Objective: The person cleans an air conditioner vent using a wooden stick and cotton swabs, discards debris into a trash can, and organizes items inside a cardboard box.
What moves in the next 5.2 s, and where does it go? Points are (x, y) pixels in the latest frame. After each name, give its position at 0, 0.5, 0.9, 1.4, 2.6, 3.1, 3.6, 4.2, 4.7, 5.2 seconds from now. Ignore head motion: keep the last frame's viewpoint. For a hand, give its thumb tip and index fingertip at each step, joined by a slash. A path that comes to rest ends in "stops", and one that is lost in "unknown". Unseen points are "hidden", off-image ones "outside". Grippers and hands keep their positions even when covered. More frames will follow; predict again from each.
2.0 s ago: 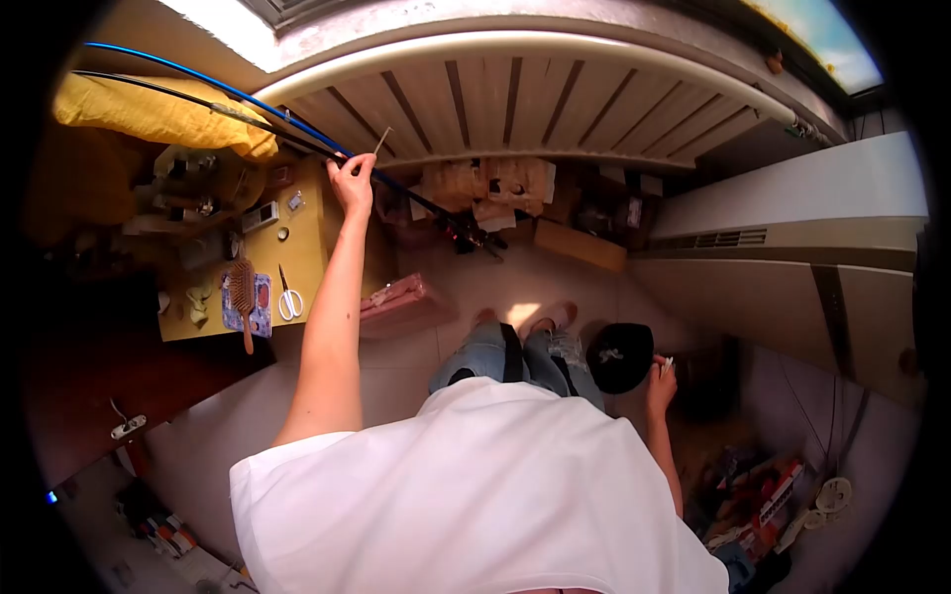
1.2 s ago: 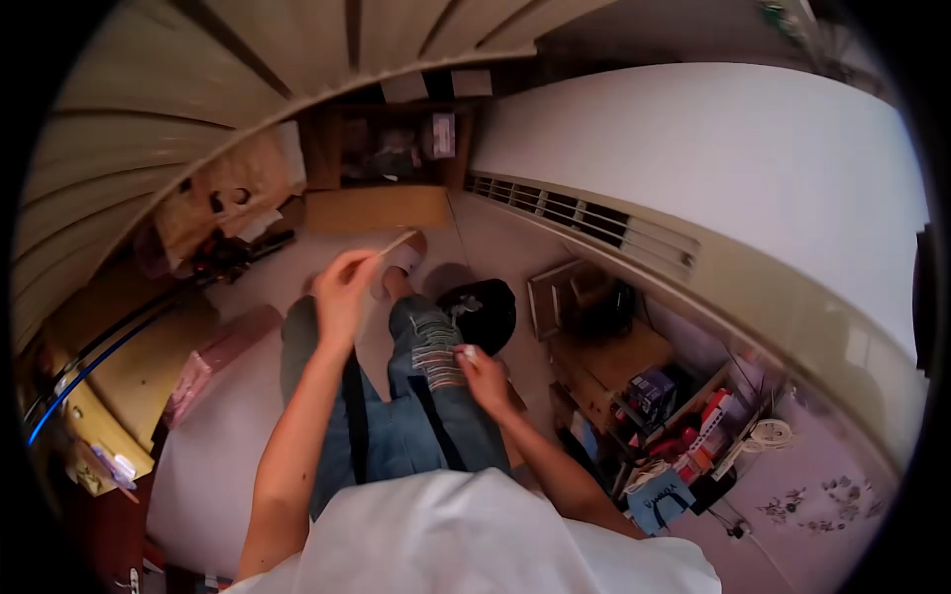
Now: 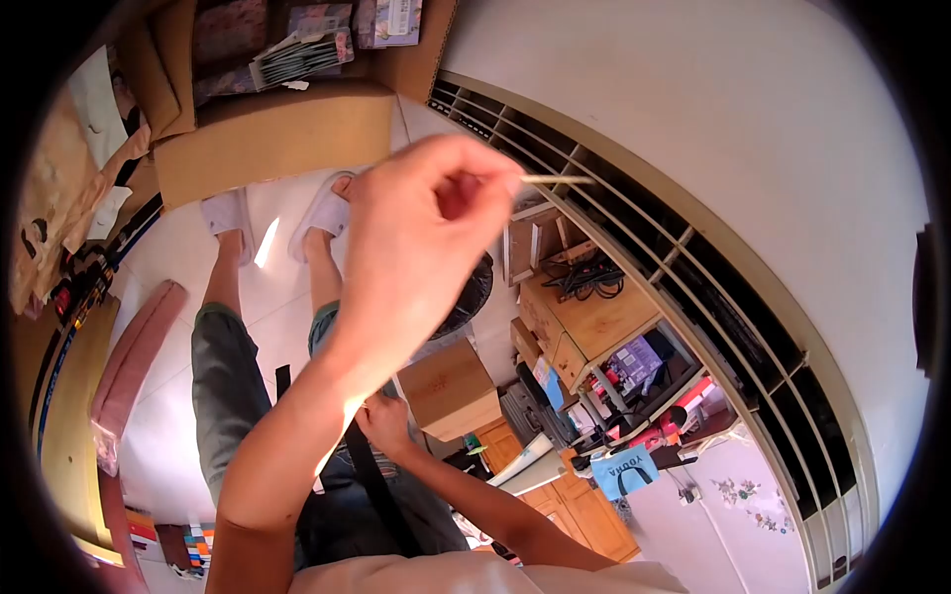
thin wooden stick: (556, 180) (555, 174) (554, 171) hidden (537, 152) (525, 146) (513, 141) (491, 149) (470, 158) (409, 314)
bunch of cotton swabs: hidden hidden hidden hidden (353, 400) hidden hidden hidden (361, 396) (480, 313)
left hand: (504, 186)/(507, 187) (477, 135)/(476, 135) (518, 161)/(517, 159) (516, 156)/(509, 164) (515, 136)/(508, 136) (491, 153)/(492, 151) (479, 136)/(476, 138) (483, 133)/(488, 136) (423, 163)/(420, 165) (370, 321)/(370, 311)
right hand: (353, 403)/(349, 385) (352, 403)/(348, 388) (350, 400)/(346, 385) (351, 401)/(355, 388) (349, 398)/(344, 384) (350, 395)/(348, 383) (352, 397)/(346, 384) (352, 396)/(346, 383) (353, 393)/(349, 384) (448, 329)/(432, 287)

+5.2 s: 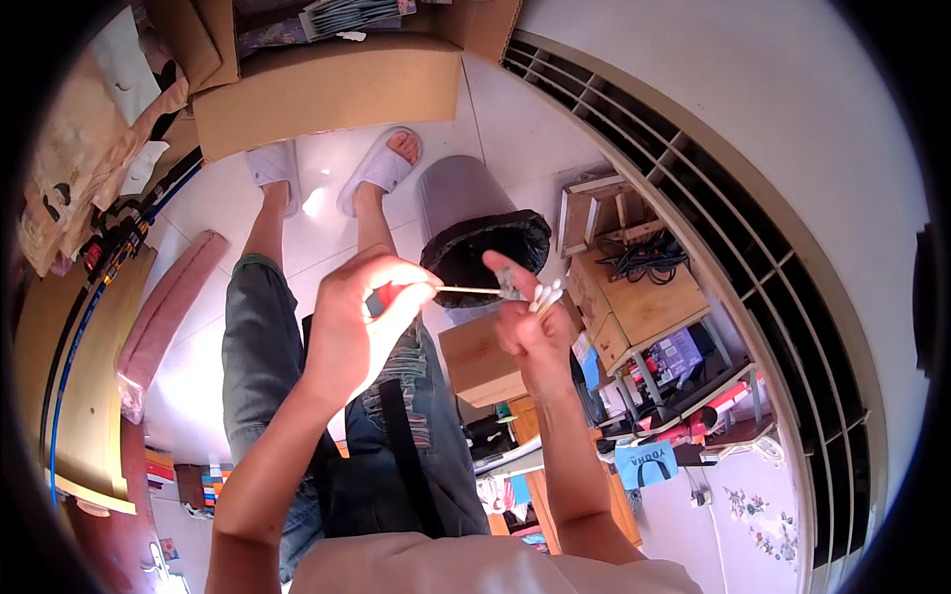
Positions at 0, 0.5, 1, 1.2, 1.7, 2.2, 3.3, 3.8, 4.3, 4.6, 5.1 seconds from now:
thin wooden stick: (470, 290) (462, 260) (531, 103) (528, 87) (565, 81) (559, 110) (588, 103) (600, 106) (613, 109) hidden hidden
bunch of cotton swabs: (545, 296) (511, 280) (472, 310) (436, 348) (424, 353) (425, 351) hidden (429, 349) stops
left hand: (426, 294)/(427, 282) (424, 265)/(425, 264) (487, 109)/(481, 113) (489, 98)/(488, 99) (521, 79)/(510, 82) (515, 117)/(503, 123) (560, 116)/(553, 119) (588, 100)/(583, 98) (575, 89)/(563, 88) (565, 94)/(568, 97) (578, 89)/(576, 91)
right hand: (512, 312)/(495, 260) (487, 278)/(488, 287) (457, 309)/(456, 323) (424, 346)/(423, 339) (414, 352)/(411, 342) stops

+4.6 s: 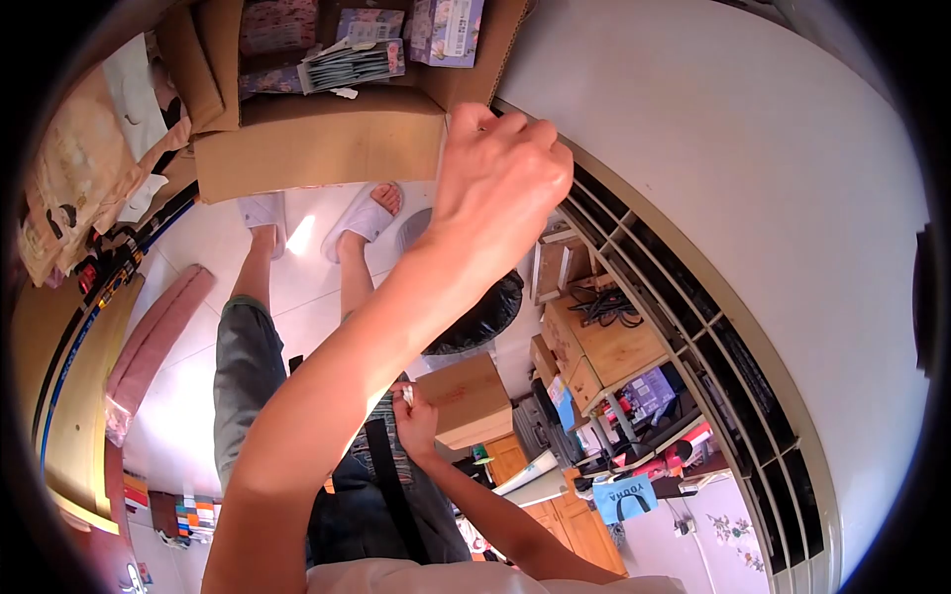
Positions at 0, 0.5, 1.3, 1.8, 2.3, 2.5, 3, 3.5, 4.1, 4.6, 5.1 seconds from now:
thin wooden stick: hidden hidden hidden (566, 189) (471, 272) (445, 320) (444, 298) (571, 264) (610, 261) hidden hidden
bunch of cotton swabs: (407, 394) (408, 394) (408, 392) (409, 395) (463, 364) (505, 329) (482, 343) hidden hidden hidden hidden
left hand: (533, 175)/(536, 178) (545, 169)/(543, 171) (539, 175)/(542, 180) (534, 167)/(522, 160) (421, 268)/(420, 260) (405, 317)/(407, 309) (402, 305)/(404, 307) (519, 264)/(522, 257) (560, 282)/(555, 289) (642, 239)/(636, 238) (637, 247)/(632, 243)
right hand: (399, 394)/(396, 388) (398, 393)/(396, 387) (399, 393)/(396, 386) (399, 393)/(397, 387) (440, 350)/(431, 341) (492, 330)/(461, 301) (461, 330)/(458, 339) (449, 343)/(449, 351) (395, 399)/(402, 384) (404, 398)/(403, 386) (404, 397)/(403, 387)

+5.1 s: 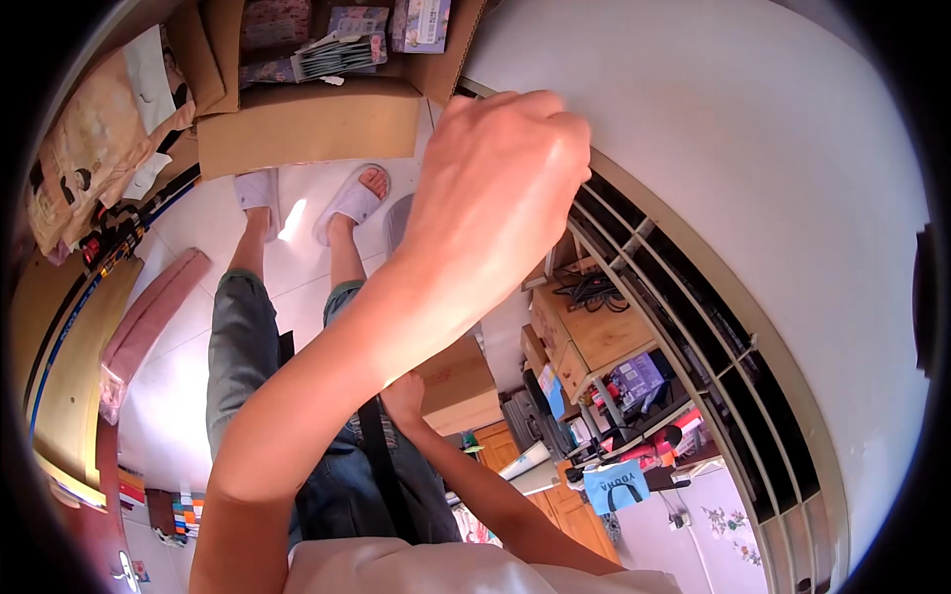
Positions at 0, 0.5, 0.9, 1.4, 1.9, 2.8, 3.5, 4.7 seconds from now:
thin wooden stick: hidden hidden hidden (422, 297) (383, 442) (435, 157) hidden (194, 95)
bunch of cotton swabs: hidden hidden hidden (497, 359) (501, 447) (387, 370) (369, 336) (379, 114)
large cardboard box with red print: (321, 77) (321, 77) (321, 77) (321, 77) (321, 77) (321, 77) (321, 77) (286, 54)
left hand: (562, 168)/(554, 162) (552, 174)/(551, 178) (567, 156)/(565, 158) (369, 312)/(372, 308) (341, 434)/(341, 427) (400, 193)/(404, 179) (374, 146)/(371, 143) (162, 93)/(172, 80)
right hand: (383, 363)/(382, 353) (381, 362)/(381, 351) (381, 362)/(381, 353) (453, 345)/(451, 310) (465, 426)/(456, 420) (380, 379)/(382, 357) (359, 340)/(357, 327) (357, 118)/(373, 126)

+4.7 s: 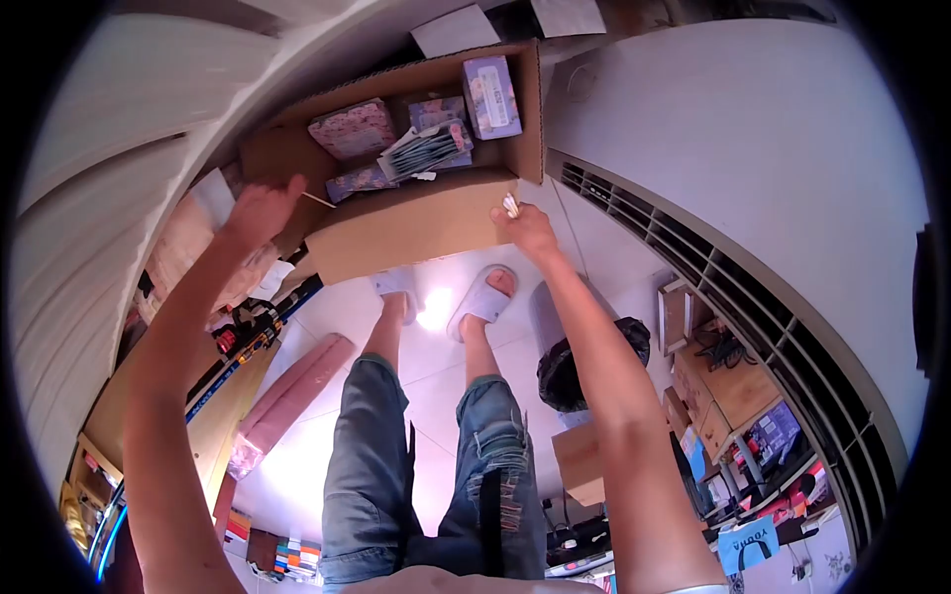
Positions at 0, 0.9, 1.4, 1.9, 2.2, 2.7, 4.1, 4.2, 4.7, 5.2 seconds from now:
thin wooden stick: (318, 200) (492, 167) (451, 164) (378, 130) (448, 114) (447, 122) hidden hidden hidden (367, 230)
bunch of cotton swabs: (511, 206) (562, 178) (515, 159) (430, 151) (526, 157) (461, 143) (479, 178) (469, 167) (475, 130) (528, 141)
purple floral carton: (490, 98) (500, 99) (461, 105) (442, 79) (442, 79) (442, 79) hidden hidden hidden hidden
left hand: (283, 199)/(290, 186) (478, 144)/(489, 127) (437, 146)/(442, 145) (366, 149)/(363, 143) (417, 89)/(427, 75) (416, 112)/(425, 106) (314, 185)/(333, 168) (314, 176)/(334, 165) (241, 220)/(247, 218) (343, 219)/(351, 208)
right hand: (491, 214)/(507, 218) (539, 166)/(544, 158) (494, 148)/(507, 154) (409, 155)/(429, 139) (528, 171)/(534, 172) (465, 157)/(470, 158) (447, 189)/(474, 172) (438, 181)/(472, 165) (446, 146)/(480, 133) (499, 148)/(531, 140)

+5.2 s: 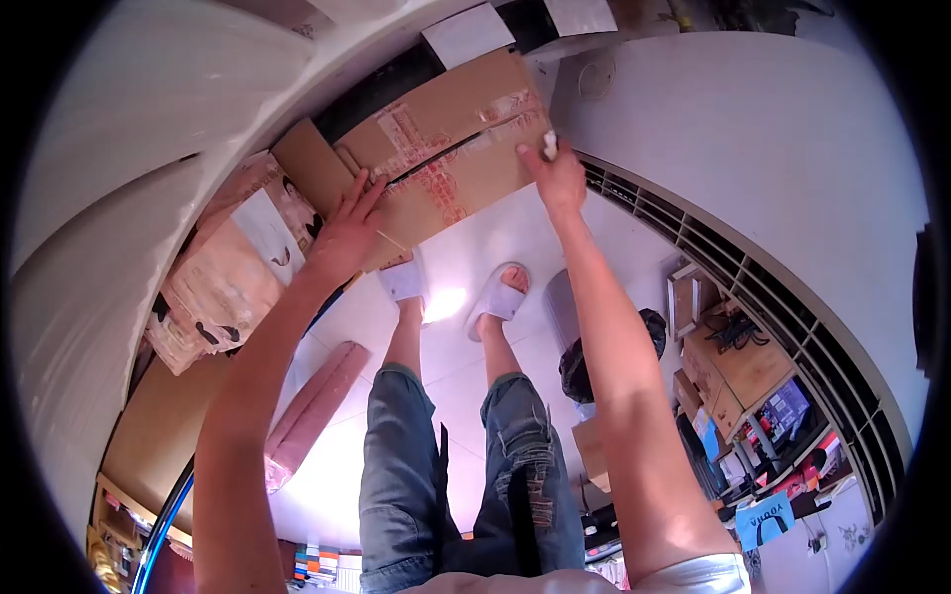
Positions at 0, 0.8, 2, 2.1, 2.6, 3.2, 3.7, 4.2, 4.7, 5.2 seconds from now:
thin wooden stick: (392, 241) (425, 513) (580, 318) (596, 263) (586, 192) (592, 187) (627, 211) (663, 236) (639, 221) (621, 208)
bunch of cotton swabs: (550, 144) (537, 546) (652, 362) (657, 361) (703, 319) (715, 337) (696, 313) (698, 330) (691, 317) (689, 318)
gray trash can with black liner: (606, 339) (606, 339) (606, 339) (607, 341) (649, 288) (635, 278) stops
left hand: (366, 230)/(373, 219) (400, 506)/(408, 500) (569, 344)/(561, 335) (584, 290)/(576, 283) (582, 194)/(587, 185) (573, 195)/(574, 192) (596, 198)/(609, 200) (630, 213)/(653, 227) (615, 212)/(628, 213) (596, 197)/(607, 197)
right hand: (522, 152)/(551, 143) (526, 559)/(537, 537) (644, 362)/(640, 361) (646, 357)/(647, 358) (696, 311)/(700, 314) (711, 326)/(708, 324) (691, 297)/(688, 295) (691, 309)/(690, 306) (684, 296)/(683, 292) (682, 297)/(680, 293)

